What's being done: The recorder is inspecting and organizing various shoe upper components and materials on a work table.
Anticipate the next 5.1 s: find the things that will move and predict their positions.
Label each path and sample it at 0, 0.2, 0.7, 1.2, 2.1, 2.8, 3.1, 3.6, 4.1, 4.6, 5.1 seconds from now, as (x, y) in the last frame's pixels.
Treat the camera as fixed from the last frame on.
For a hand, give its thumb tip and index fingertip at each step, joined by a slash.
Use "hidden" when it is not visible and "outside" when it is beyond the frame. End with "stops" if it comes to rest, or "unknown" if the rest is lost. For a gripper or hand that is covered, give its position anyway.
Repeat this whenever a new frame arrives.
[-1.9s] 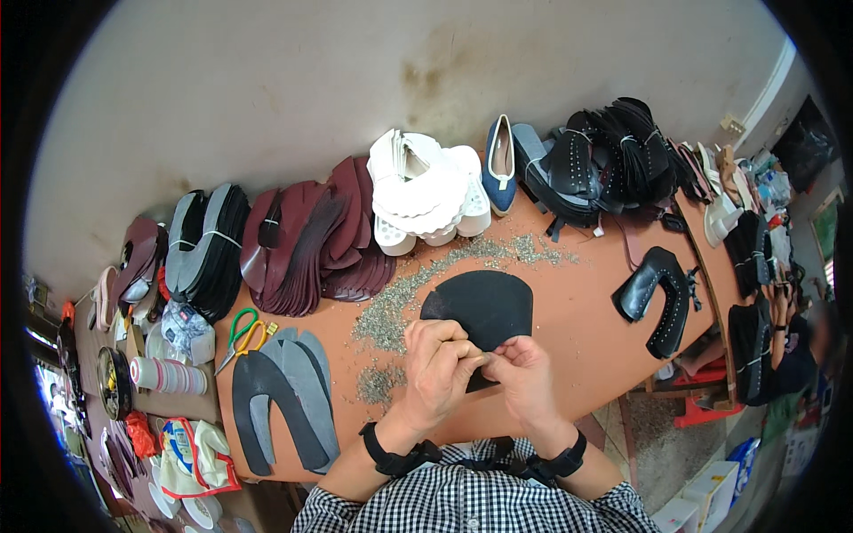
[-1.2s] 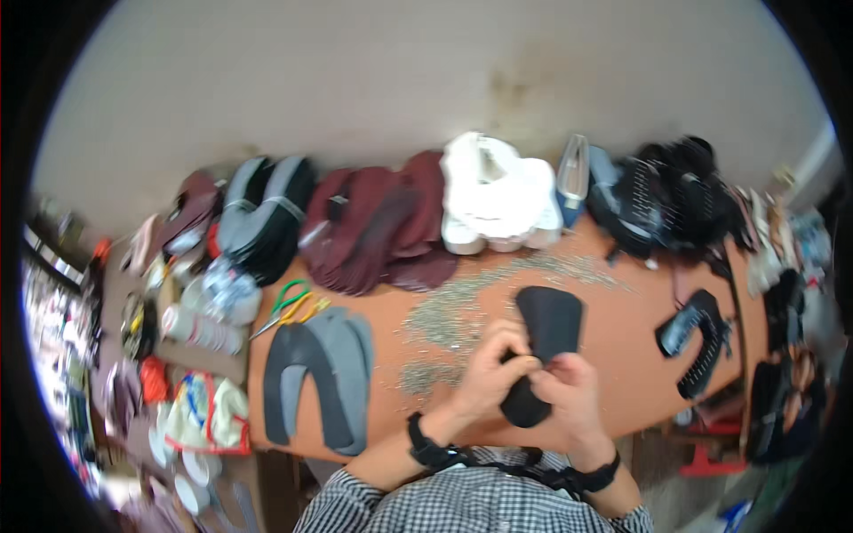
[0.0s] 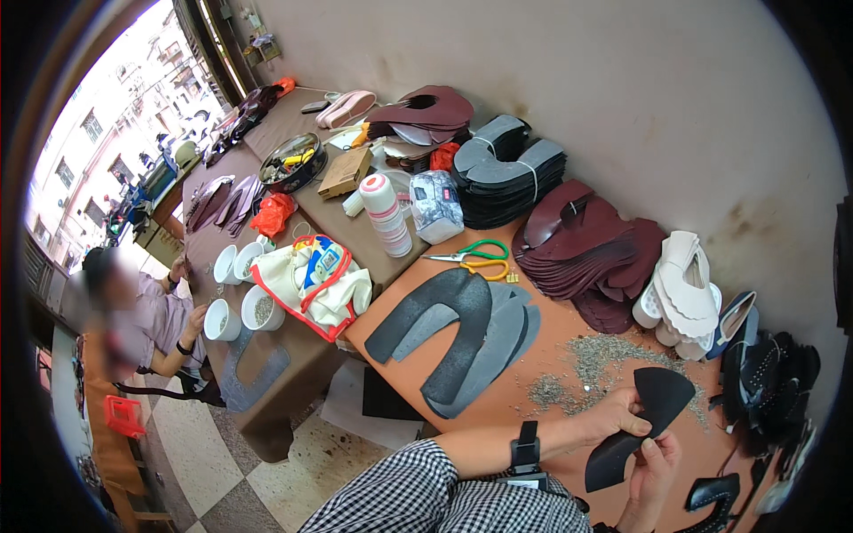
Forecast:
black leather shoe upper: (645, 421) (630, 429) (642, 430) (647, 424) (668, 423) (658, 441) (664, 433) (651, 428) (646, 446) (704, 501) (677, 483)
left hand: (648, 430)/(663, 401) (641, 429)/(652, 407) (642, 433)/(649, 401) (648, 436)/(654, 399) (671, 437)/(674, 402) (656, 448)/(666, 419) (659, 444)/(673, 413) (655, 437)/(662, 422) (656, 440)/(655, 427) (588, 417)/(589, 414) (603, 417)/(604, 410)
right hand: (649, 439)/(652, 432) (639, 440)/(644, 436) (648, 442)/(648, 442) (644, 442)/(642, 444) (656, 444)/(656, 448) (654, 460)/(657, 458) (651, 455)/(652, 459) (653, 445)/(650, 448) (651, 448)/(649, 456) (701, 510)/(708, 504) (683, 498)/(687, 488)

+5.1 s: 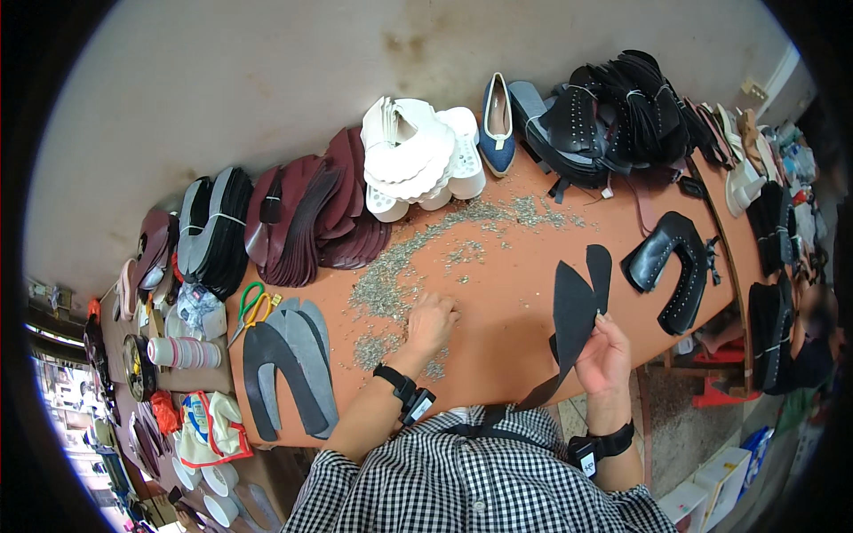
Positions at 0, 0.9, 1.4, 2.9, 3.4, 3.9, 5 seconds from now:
black leather shoe upper: (576, 313) (571, 301) (566, 301) (545, 282) (555, 284) (517, 306) (527, 295)
left hand: (455, 314)/(451, 309) (449, 311)/(448, 307) (450, 316)/(451, 310) (519, 310)/(513, 308) (542, 304)/(526, 263) (517, 303)/(508, 282) (424, 270)/(423, 273)
right hand: (601, 320)/(595, 306) (586, 317)/(595, 314) (580, 319)/(591, 317) (527, 318)/(530, 317) (550, 315)/(553, 306) (533, 308)/(530, 298) (538, 318)/(547, 312)

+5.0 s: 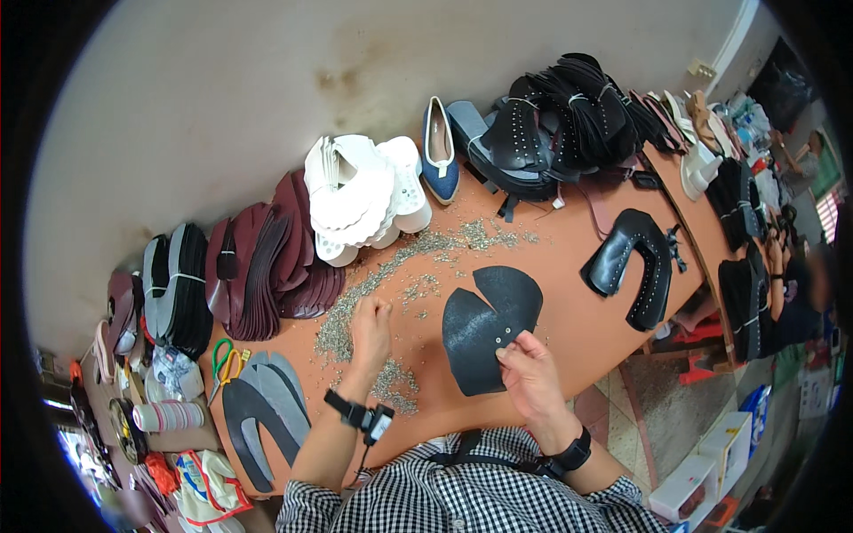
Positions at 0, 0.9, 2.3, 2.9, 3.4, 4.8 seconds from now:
black leather shoe upper: (486, 326) (489, 324) (521, 321) (523, 330) (517, 335) (487, 336)
left hand: (383, 310)/(383, 313) (467, 358)/(459, 358) (371, 323)/(371, 314) (389, 380)/(392, 366) (401, 388)/(400, 372) (400, 356)/(398, 361)
right hand: (501, 347)/(509, 340) (482, 359)/(485, 356) (527, 340)/(528, 316) (527, 346)/(527, 331) (523, 347)/(523, 332) (487, 363)/(493, 348)

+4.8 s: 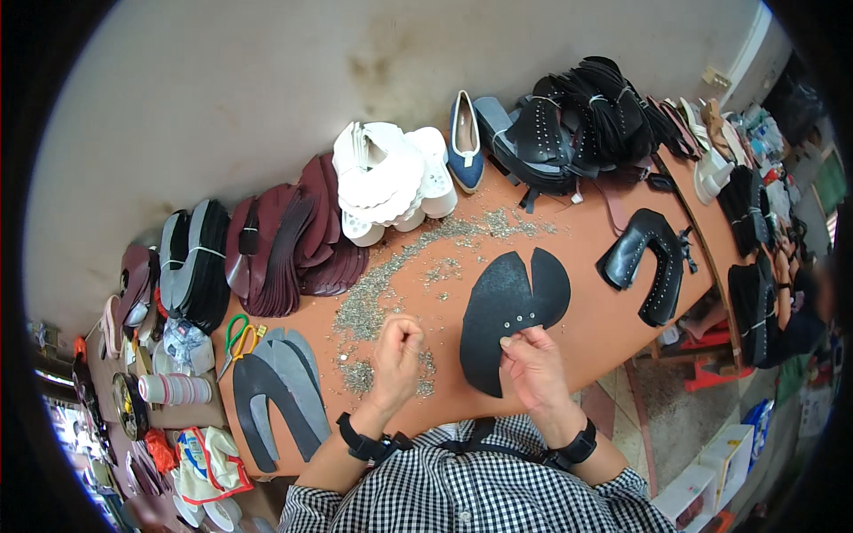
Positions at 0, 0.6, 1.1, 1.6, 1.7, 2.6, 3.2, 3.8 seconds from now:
black leather shoe upper: (507, 314) (464, 309) (456, 307) (469, 305) (470, 304) (483, 303) (491, 356) (493, 370)
left hand: (421, 332)/(418, 337) (399, 349)/(400, 345) (433, 353)/(428, 349) (447, 351)/(441, 345) (447, 348)/(443, 344) (480, 330)/(458, 306) (368, 320)/(369, 309) (384, 355)/(380, 351)
right hand: (506, 341)/(512, 327) (471, 333)/(480, 325) (459, 339)/(462, 329) (456, 342)/(455, 333) (456, 347)/(457, 338) (491, 335)/(489, 323) (513, 327)/(504, 323) (516, 344)/(504, 333)

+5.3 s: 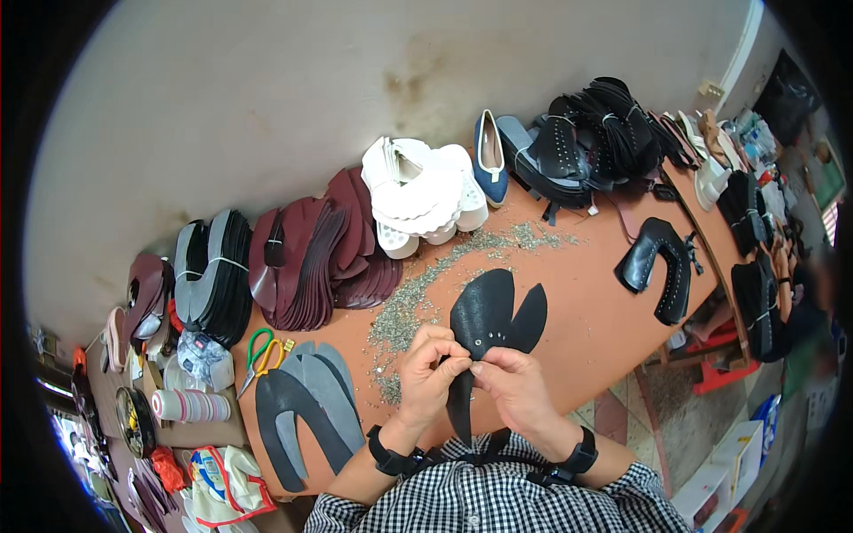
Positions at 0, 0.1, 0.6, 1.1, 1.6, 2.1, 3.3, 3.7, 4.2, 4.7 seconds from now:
black leather shoe upper: (488, 330) (486, 330) (480, 326) (490, 322) (495, 327) (536, 335) (499, 361) (497, 356) (482, 357) (484, 332)
left hand: (469, 359)/(462, 356) (467, 360)/(461, 357) (461, 359)/(455, 356) (464, 356)/(458, 353) (487, 349)/(476, 326) (390, 353)/(388, 350) (381, 362)/(380, 358) (385, 370)/(382, 363) (384, 364)/(381, 362) (475, 364)/(466, 359)
right hand: (476, 363)/(472, 362) (476, 363)/(472, 362) (469, 360)/(466, 362) (472, 362)/(469, 360) (492, 363)/(489, 355) (550, 333)/(548, 328) (511, 357)/(497, 348) (511, 355)/(499, 345) (494, 367)/(483, 349) (476, 366)/(475, 350)

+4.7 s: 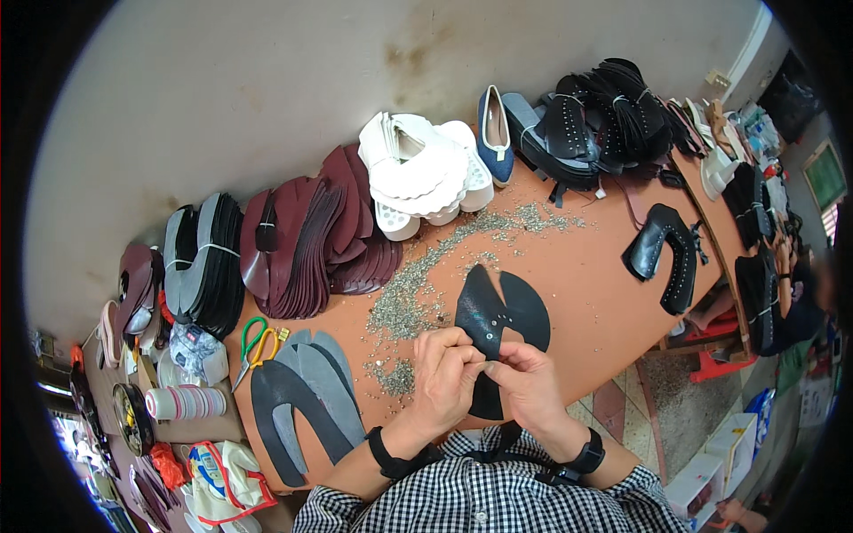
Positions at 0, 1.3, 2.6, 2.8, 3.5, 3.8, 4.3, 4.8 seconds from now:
black leather shoe upper: (494, 326) (501, 333) (482, 335) (491, 323) (520, 340) (519, 345) (515, 345) (499, 344)
left hand: (484, 360)/(476, 356) (496, 347)/(475, 319) (478, 357)/(459, 331) (483, 356)/(466, 338) (356, 340)/(355, 337) (362, 338)/(359, 336) (367, 345)/(363, 339) (364, 346)/(362, 344)
right hand: (485, 362)/(484, 345) (507, 359)/(509, 350) (481, 369)/(487, 372) (489, 372)/(489, 367) (532, 337)/(527, 328) (533, 336)/(522, 324) (533, 345)/(521, 331) (514, 356)/(502, 335)

